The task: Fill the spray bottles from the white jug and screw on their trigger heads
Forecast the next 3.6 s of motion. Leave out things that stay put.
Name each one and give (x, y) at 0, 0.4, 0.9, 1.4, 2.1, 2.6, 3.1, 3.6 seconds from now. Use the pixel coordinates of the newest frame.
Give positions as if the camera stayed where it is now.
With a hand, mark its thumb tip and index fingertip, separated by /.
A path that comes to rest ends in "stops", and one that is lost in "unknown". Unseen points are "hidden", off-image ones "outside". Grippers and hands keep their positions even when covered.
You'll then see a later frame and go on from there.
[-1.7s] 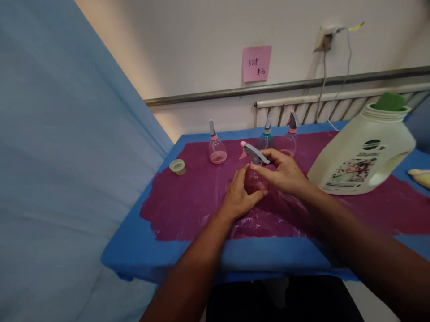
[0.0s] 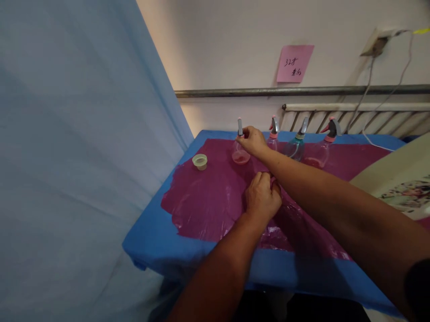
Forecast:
pink spray bottle body: (241, 151) (266, 162) (288, 184) (286, 184) (288, 186) (292, 186) (292, 190) (294, 185)
grey and pink trigger head with tube: (240, 128) (273, 132) (300, 157) (300, 159) (302, 161) (313, 156) outside (201, 194)
left hand: (274, 183)/(277, 183) (276, 175)/(270, 166) (298, 198)/(287, 173) (301, 196)/(289, 173) (305, 196)/(292, 169) (303, 198)/(293, 170) (302, 203)/(292, 173) (292, 201)/(286, 172)
right hand: (237, 139)/(240, 133) (264, 145)/(268, 141) (289, 172)/(294, 167) (296, 175)/(306, 150) (298, 174)/(309, 149) (307, 168)/(321, 144) (373, 140)/(404, 113) (211, 188)/(207, 189)

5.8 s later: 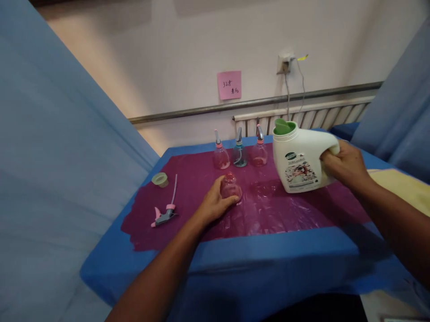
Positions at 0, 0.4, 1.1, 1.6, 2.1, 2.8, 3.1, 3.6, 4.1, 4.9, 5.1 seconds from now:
pink spray bottle body: (231, 189) (221, 185) (211, 174) (204, 174) (203, 178) (203, 176) (204, 175) (205, 173) (206, 172) (207, 169) (207, 168)
white jug with green spout: (302, 159) (282, 165) (275, 167) (270, 170) (267, 170) stops
left hand: (237, 198)/(227, 177) (226, 193)/(217, 172) (216, 184)/(209, 161) (207, 185)/(202, 161) (203, 188)/(203, 166) (197, 186)/(203, 166) (197, 185)/(204, 165) (195, 182)/(204, 164) (195, 182)/(204, 164) (194, 179)/(203, 163) (194, 176)/(204, 162)
right hand: (321, 153)/(320, 153) (298, 150)/(301, 153) (287, 149)/(287, 149) (280, 151)/(283, 149) (272, 153)/(274, 151) (266, 152)/(271, 152) (265, 152)/(270, 152) stops

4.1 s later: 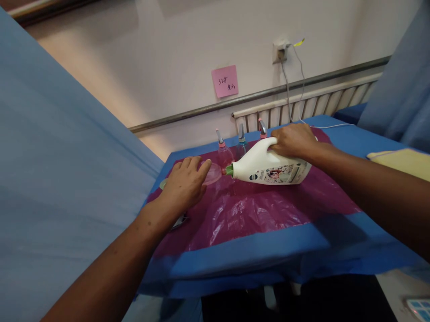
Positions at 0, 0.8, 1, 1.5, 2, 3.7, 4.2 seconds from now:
pink spray bottle body: (212, 173) (213, 169) (213, 168) (214, 167) (214, 166) (221, 158) (224, 158)
left hand: (203, 183)/(209, 164) (202, 180)/(208, 163) (201, 178)/(209, 162) (201, 176)/(212, 160) (200, 174)/(213, 159) (210, 155)/(227, 150) (215, 154)/(231, 152)

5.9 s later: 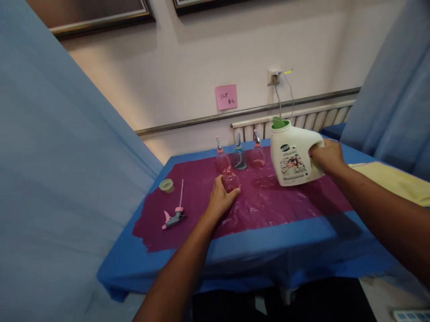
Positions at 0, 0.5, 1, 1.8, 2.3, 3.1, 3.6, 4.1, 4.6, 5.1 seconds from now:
pink spray bottle body: (230, 182) (230, 187) (230, 187) (230, 187) (230, 187) (229, 184) (237, 182) (237, 184) (238, 179) (239, 179)
grey and pink trigger head with tube: (175, 217) (175, 217) (175, 217) (176, 217) (176, 214) (200, 197) (200, 197) (205, 197) (198, 181) (204, 179)
left hand: (238, 190)/(224, 176) (179, 189)/(175, 180) unknown
right hand: (307, 148)/(306, 150) (314, 164)/(315, 160) (323, 182)/(318, 173) (259, 185)/(258, 179) (240, 179)/(240, 172) (239, 180)/(238, 173) (240, 178)/(238, 171) (235, 187)/(235, 173) (237, 187)/(235, 167) (239, 184)/(236, 165)

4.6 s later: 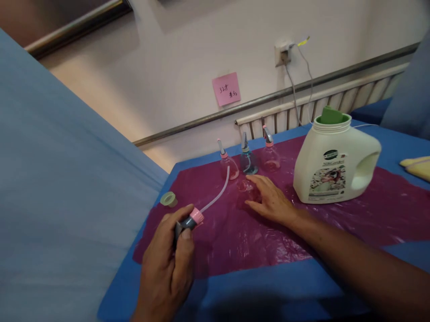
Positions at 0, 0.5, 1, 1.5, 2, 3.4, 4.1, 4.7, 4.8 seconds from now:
grey and pink trigger head with tube: (186, 224) (193, 224) (226, 193) (234, 179) (242, 175) (252, 170) (236, 172) (234, 179) (236, 178)
left hand: (186, 229)/(191, 206) (198, 221)/(200, 212) (232, 192)/(232, 193) (240, 184)/(238, 181) (241, 185)/(249, 175) (253, 180)/(260, 163) (244, 190)/(239, 182) stops

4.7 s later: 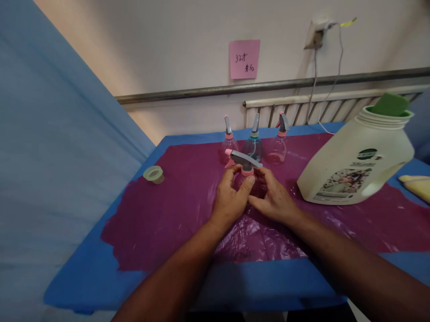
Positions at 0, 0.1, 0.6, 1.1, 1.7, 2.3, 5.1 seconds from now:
grey and pink trigger head with tube: (244, 161) (247, 160) (244, 162) (241, 159) (239, 152) stops
left hand: (251, 177)/(244, 166) (250, 175)/(245, 166) (252, 178)/(246, 165) (246, 173)/(246, 163) (236, 178)/(236, 160) (236, 174)/(231, 183) (227, 171)/(228, 201)
right hand: (246, 195)/(251, 169) (248, 193)/(253, 167) (257, 185)/(256, 166) (251, 185)/(246, 170) (250, 177)/(248, 162) (258, 174)/(257, 169) (268, 169)/(271, 193)

